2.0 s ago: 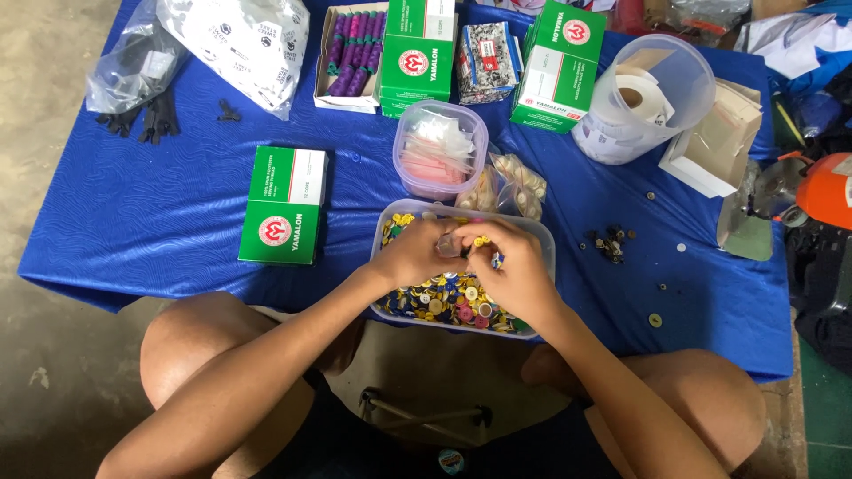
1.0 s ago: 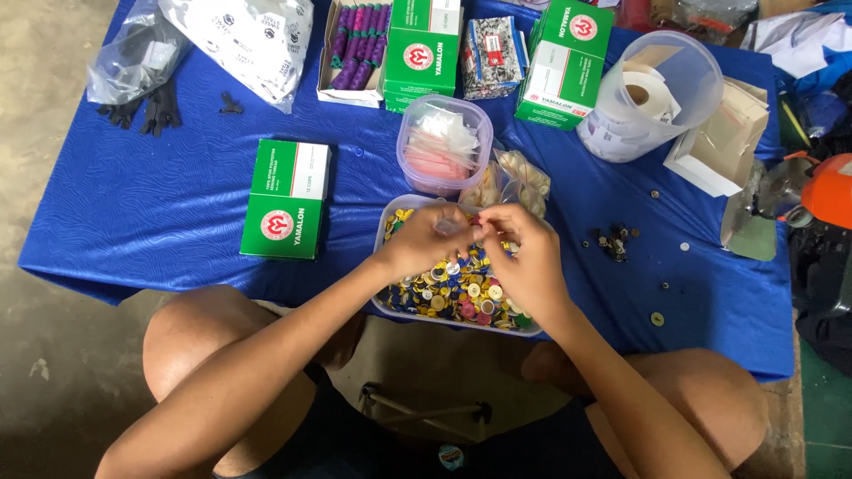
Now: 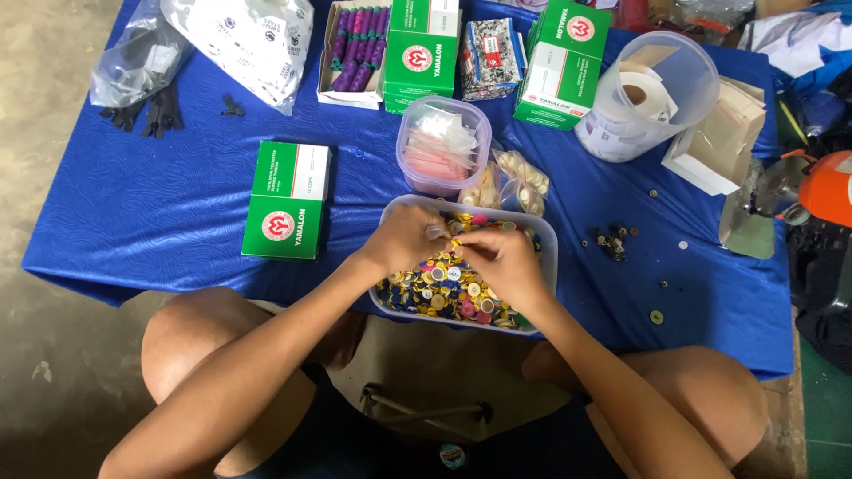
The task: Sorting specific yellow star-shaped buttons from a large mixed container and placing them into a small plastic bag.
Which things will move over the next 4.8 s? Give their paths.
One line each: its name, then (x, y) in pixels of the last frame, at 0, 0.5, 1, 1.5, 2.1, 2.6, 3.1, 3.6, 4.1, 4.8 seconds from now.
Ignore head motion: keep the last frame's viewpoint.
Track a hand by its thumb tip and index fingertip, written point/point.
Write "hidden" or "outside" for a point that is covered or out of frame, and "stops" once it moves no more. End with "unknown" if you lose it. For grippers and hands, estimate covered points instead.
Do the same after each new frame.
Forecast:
bunch of yellow star-shaped buttons: (455, 242) (460, 237) (460, 236) (473, 229) (490, 243) (488, 256) hidden hidden hidden (465, 233)
left hand: (451, 242)/(452, 239) (454, 238)/(454, 234) (463, 246)/(457, 233) (455, 232)/(464, 220) (453, 258)/(448, 249) (444, 243)/(442, 244) (436, 228)/(440, 225) (439, 242)/(440, 232) (445, 250)/(437, 240) (454, 230)/(456, 225)
right hand: (459, 250)/(454, 237) (472, 244)/(462, 231) (463, 240)/(459, 226) (477, 230)/(471, 219) (485, 219)/(478, 224) (473, 233)/(463, 235) (468, 249)/(461, 242) (451, 256)/(456, 238) (457, 253)/(457, 243) (469, 238)/(463, 231)

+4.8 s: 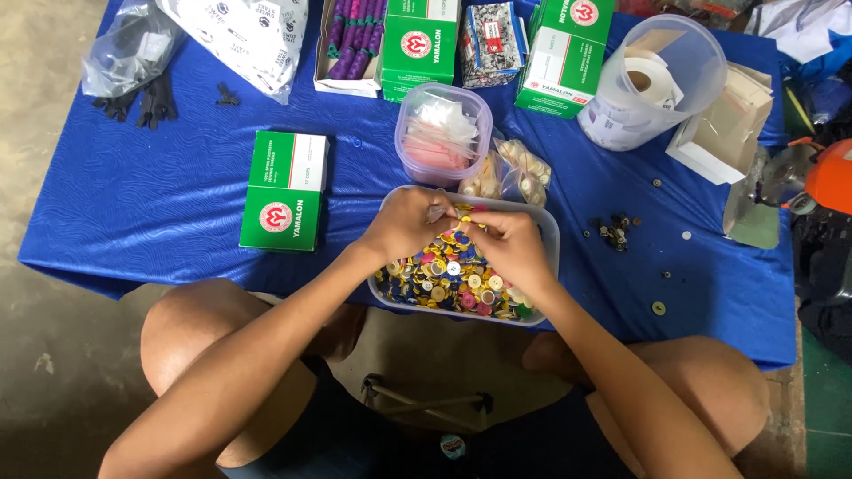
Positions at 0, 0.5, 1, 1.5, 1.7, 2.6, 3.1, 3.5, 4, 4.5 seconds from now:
small clear plastic bag: (435, 213) (449, 219) hidden hidden hidden (434, 220) (433, 216) (434, 217) (450, 227) (451, 233)
bunch of yellow star-shaped buttons: (465, 224) (479, 244) hidden hidden hidden hidden hidden (461, 230) (475, 247) (474, 249)
left hand: (454, 221)/(456, 216) (465, 225)/(469, 220) (432, 234)/(434, 228) (431, 242)/(431, 226) (429, 245)/(424, 235) (452, 225)/(455, 221) (456, 228)/(454, 224) (459, 223)/(455, 227) (460, 230)/(466, 217) (472, 241)/(471, 230)
right hand: (470, 228)/(463, 222) (479, 209)/(462, 221) (461, 232)/(456, 226) (458, 245)/(453, 237) (454, 243)/(452, 238) (462, 230)/(460, 226) (464, 226)/(455, 230) (465, 219)/(458, 240) (478, 213)/(463, 230) (479, 207)/(459, 220)

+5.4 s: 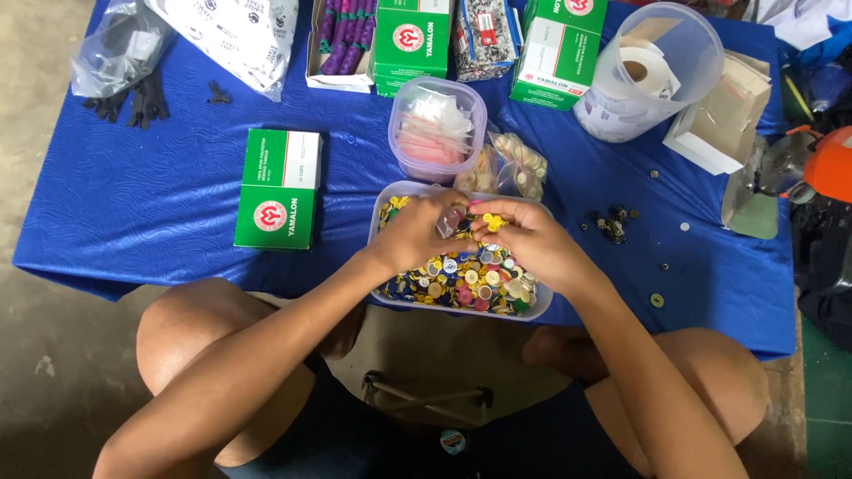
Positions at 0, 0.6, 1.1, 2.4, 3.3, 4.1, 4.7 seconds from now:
small clear plastic bag: (450, 222) (459, 227) (458, 231) (414, 180) (434, 214) (432, 207) (435, 206)
bunch of yellow star-shaped buttons: (493, 222) (493, 214) (478, 222) (415, 207) hidden hidden hidden
left hand: (480, 244)/(474, 202) (478, 259)/(474, 201) (476, 255)/(476, 198) (420, 128)/(431, 117) (454, 224)/(444, 214) (445, 221)/(446, 218) (455, 218)/(447, 206)
right hand: (502, 236)/(473, 210) (502, 233)/(472, 202) (470, 232)/(462, 201) (441, 272)/(429, 255) (441, 250)/(434, 248) (463, 224)/(457, 212) (472, 214)/(462, 203)

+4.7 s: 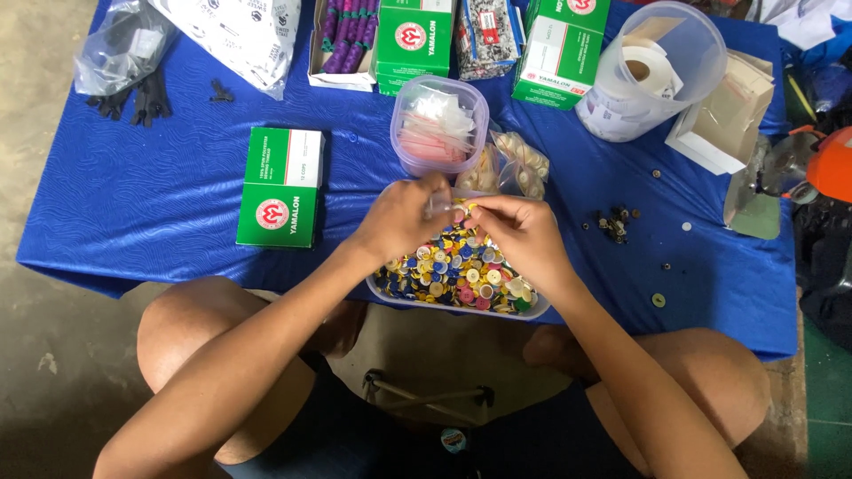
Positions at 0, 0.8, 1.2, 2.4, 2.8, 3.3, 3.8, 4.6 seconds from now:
small clear plastic bag: (438, 205) (462, 231) (451, 207) (445, 219) (440, 209) (433, 201) (434, 197) (444, 228)
left hand: (458, 217)/(451, 205) (493, 250)/(491, 229) (473, 219)/(461, 212) (458, 229)/(457, 224) (458, 225)/(457, 223) (454, 210)/(457, 208) (467, 210)/(464, 199) (450, 234)/(457, 231)
right hand: (475, 213)/(465, 202) (477, 218)/(467, 189) (490, 212)/(476, 200) (465, 231)/(462, 225) (474, 229)/(467, 215) (468, 222)/(467, 211) (473, 215)/(471, 206) (471, 245)/(463, 241)

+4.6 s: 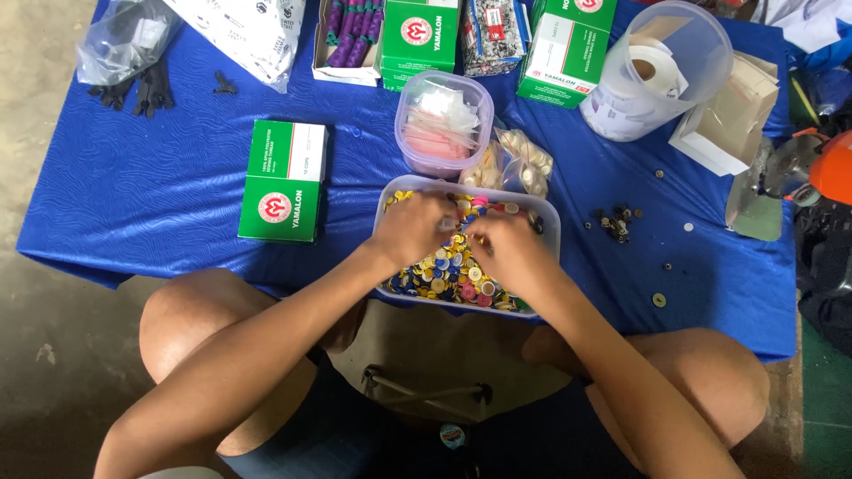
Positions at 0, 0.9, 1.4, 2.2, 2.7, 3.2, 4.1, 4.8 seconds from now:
small clear plastic bag: (446, 224) (447, 225) (447, 233) (450, 253) (453, 227) (449, 225) (461, 224) (461, 236)
left hand: (452, 230)/(459, 227) (454, 228)/(456, 228) (451, 236)/(454, 230) (446, 260)/(449, 247) (470, 233)/(477, 231) (476, 229)/(484, 227) (485, 239)/(479, 224) (459, 247)/(456, 242)
right hand: (473, 241)/(465, 237) (458, 254)/(460, 231) (477, 248)/(464, 237) (455, 269)/(463, 258) (487, 235)/(479, 223) (491, 232)/(484, 216) (472, 232)/(460, 226) (476, 259)/(471, 257)

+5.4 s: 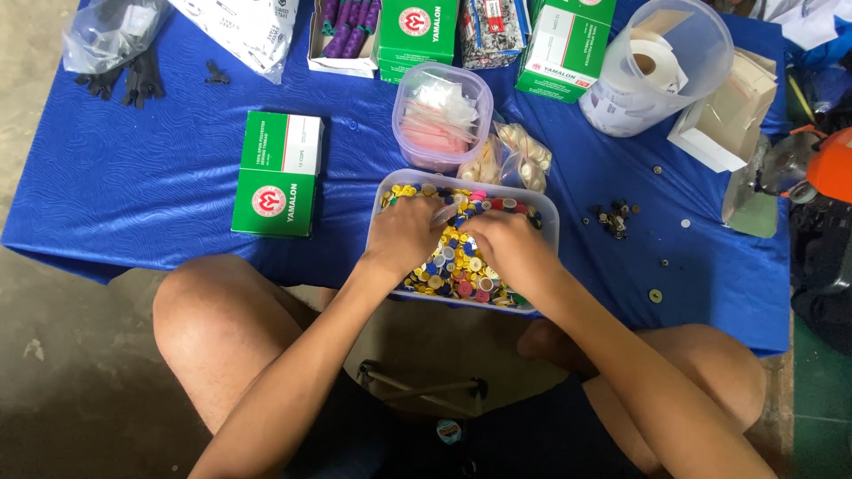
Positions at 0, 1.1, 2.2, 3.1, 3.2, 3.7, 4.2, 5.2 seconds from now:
small clear plastic bag: (446, 214) (449, 201) (454, 218) (448, 197) (447, 196) (463, 214) (459, 214) (466, 223)
bunch of yellow star-shaped buttons: hidden (465, 220) hidden (463, 212) (463, 210) (488, 227) (504, 207) (487, 215)
left hand: (441, 223)/(440, 213) (462, 212)/(459, 213) (442, 227)/(444, 221) (457, 204)/(463, 193) (460, 203)/(465, 192) (478, 219)/(489, 209) (468, 219)/(466, 212) (496, 234)/(481, 212)
right hand: (473, 229)/(460, 228) (473, 222)/(466, 209) (465, 241)/(459, 234) (473, 215)/(464, 212) (473, 213)/(464, 212) (492, 206)/(480, 212) (514, 222)/(482, 199) (485, 221)/(478, 200)

